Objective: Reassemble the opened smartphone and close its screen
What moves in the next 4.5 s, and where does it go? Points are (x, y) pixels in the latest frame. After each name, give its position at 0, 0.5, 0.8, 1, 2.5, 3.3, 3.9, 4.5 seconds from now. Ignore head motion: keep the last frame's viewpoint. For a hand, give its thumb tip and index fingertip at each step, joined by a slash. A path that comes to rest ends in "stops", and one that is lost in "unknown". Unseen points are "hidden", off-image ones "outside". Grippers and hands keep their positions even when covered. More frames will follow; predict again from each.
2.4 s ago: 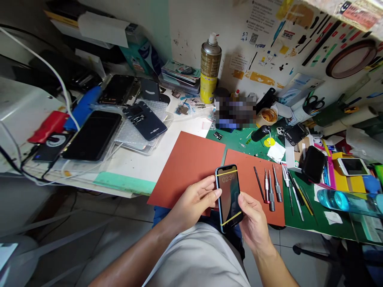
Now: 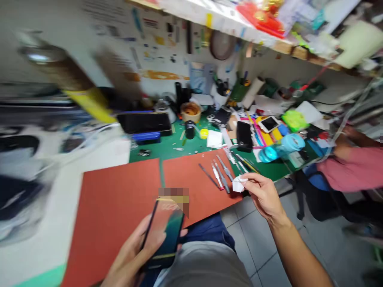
smartphone with yellow rubber bands: (163, 233) (158, 240) (159, 239) (160, 246) (119, 246) (94, 263) (119, 252) (130, 252)
small crumpled white wipe: (239, 184) (196, 198) (190, 197) (161, 213) (150, 232) (134, 243) (155, 222) (153, 239)
left hand: (164, 234)/(164, 213) (152, 240)/(153, 216) (155, 243)/(161, 215) (163, 252)/(171, 226) (109, 237)/(122, 220) (83, 253)/(105, 232) (101, 239)/(124, 219) (121, 237)/(136, 218)
right hand: (241, 181)/(240, 176) (201, 195)/(198, 200) (188, 197)/(188, 192) (164, 213)/(157, 218) (143, 242)/(151, 241) (116, 253)/(132, 244) (140, 226)/(145, 220) (135, 237)/(145, 237)

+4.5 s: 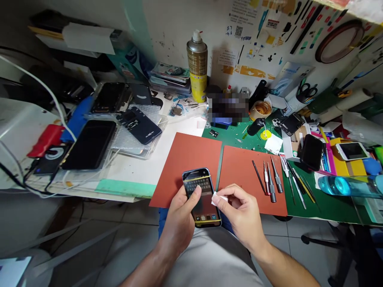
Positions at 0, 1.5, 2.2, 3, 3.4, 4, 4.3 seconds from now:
smartphone with yellow rubber bands: (202, 198) (199, 182) (201, 177) (207, 184) stops
small crumpled white wipe: (217, 199) (222, 205) (218, 203) (204, 209) (210, 211) (201, 200) (201, 193)
left hand: (203, 184)/(206, 177) (199, 169)/(200, 168) (190, 166)/(202, 160) (181, 172)/(198, 158) (184, 168)/(199, 157) (187, 170)/(206, 160) (189, 170)/(209, 161)
right hand: (212, 190)/(214, 194) (222, 202)/(223, 203) (218, 199)/(220, 202) (209, 201)/(204, 205) (214, 205)/(211, 211) (208, 198)/(204, 203) (206, 190)/(204, 195)

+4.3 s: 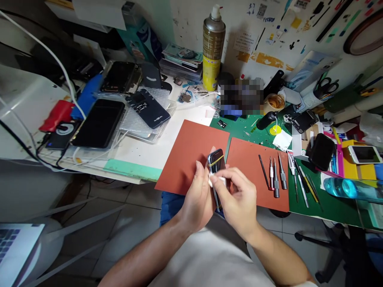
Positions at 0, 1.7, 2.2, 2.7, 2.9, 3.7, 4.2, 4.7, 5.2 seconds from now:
smartphone with yellow rubber bands: (218, 175) (216, 180) stops
small crumpled white wipe: (212, 180) (219, 166) (233, 167) (244, 167) (253, 165) stops
left hand: (199, 157)/(219, 152) (218, 182)/(226, 165) unknown
right hand: (216, 179)/(213, 183) (227, 162)/(220, 161) (242, 165)/(236, 161) (250, 167)/(241, 166) (255, 171)/(249, 165) (236, 184)/(226, 182) (230, 189)/(224, 180) (230, 188)/(222, 184) (231, 188)/(227, 177)

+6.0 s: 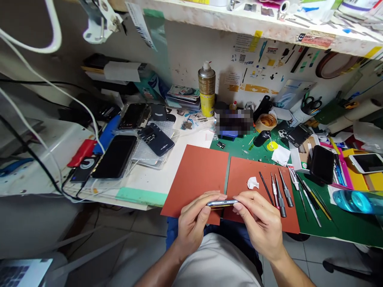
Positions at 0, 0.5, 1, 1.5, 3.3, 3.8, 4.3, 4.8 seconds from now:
smartphone with yellow rubber bands: (222, 203) (230, 199) (247, 205) (250, 207) (211, 211) (212, 210) (211, 205) (208, 200)
left hand: (208, 207)/(221, 199) (218, 204)/(229, 193) (240, 208)/(252, 202) (244, 210)/(256, 203) (188, 181)/(202, 180) (188, 183)/(203, 181) (185, 180)/(198, 176) (186, 176)/(195, 169)
right hand: (239, 205)/(232, 201) (244, 200)/(237, 198) (257, 209)/(247, 198) (260, 210)/(249, 199) unknown

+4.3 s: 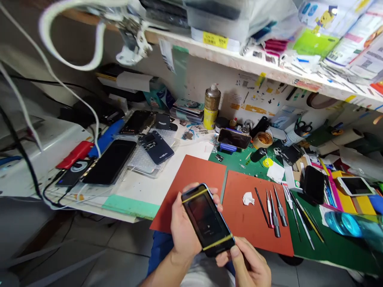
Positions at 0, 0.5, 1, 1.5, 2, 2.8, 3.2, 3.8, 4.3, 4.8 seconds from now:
smartphone with yellow rubber bands: (208, 220) (205, 215) (206, 210) (204, 210) (206, 207) (205, 204) (201, 202) (200, 202) (201, 200) (202, 209)
left hand: (184, 192)/(197, 188) (183, 188)/(194, 180) (188, 187)/(197, 176) (191, 190)/(200, 177) (187, 190)/(197, 180) (183, 187)/(194, 181) (172, 180)/(186, 172) (171, 176)/(185, 168) (178, 175)/(191, 165) (179, 179)/(195, 172)
right hand: (230, 246)/(220, 242) (227, 243)/(218, 240) (228, 232)/(218, 230) (225, 225)/(217, 221) (229, 216)/(217, 228) (229, 215)/(218, 221) (226, 213)/(217, 225) (224, 213)/(217, 227) (226, 217)/(215, 227) (225, 237)/(212, 258)

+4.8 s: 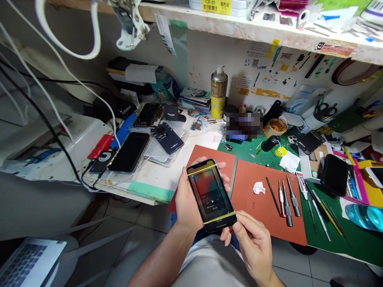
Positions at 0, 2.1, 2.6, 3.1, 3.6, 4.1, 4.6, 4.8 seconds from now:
smartphone with yellow rubber bands: (211, 195) (211, 211) (213, 210) (208, 204) (206, 194) (205, 193) (216, 190) (230, 191)
left hand: (188, 167)/(203, 161) (185, 182)/(211, 183) (187, 181)/(211, 180) (184, 175)/(203, 173) (181, 171)/(194, 162) (180, 172)/(195, 166) (181, 174)/(190, 166) (217, 186)/(219, 177)

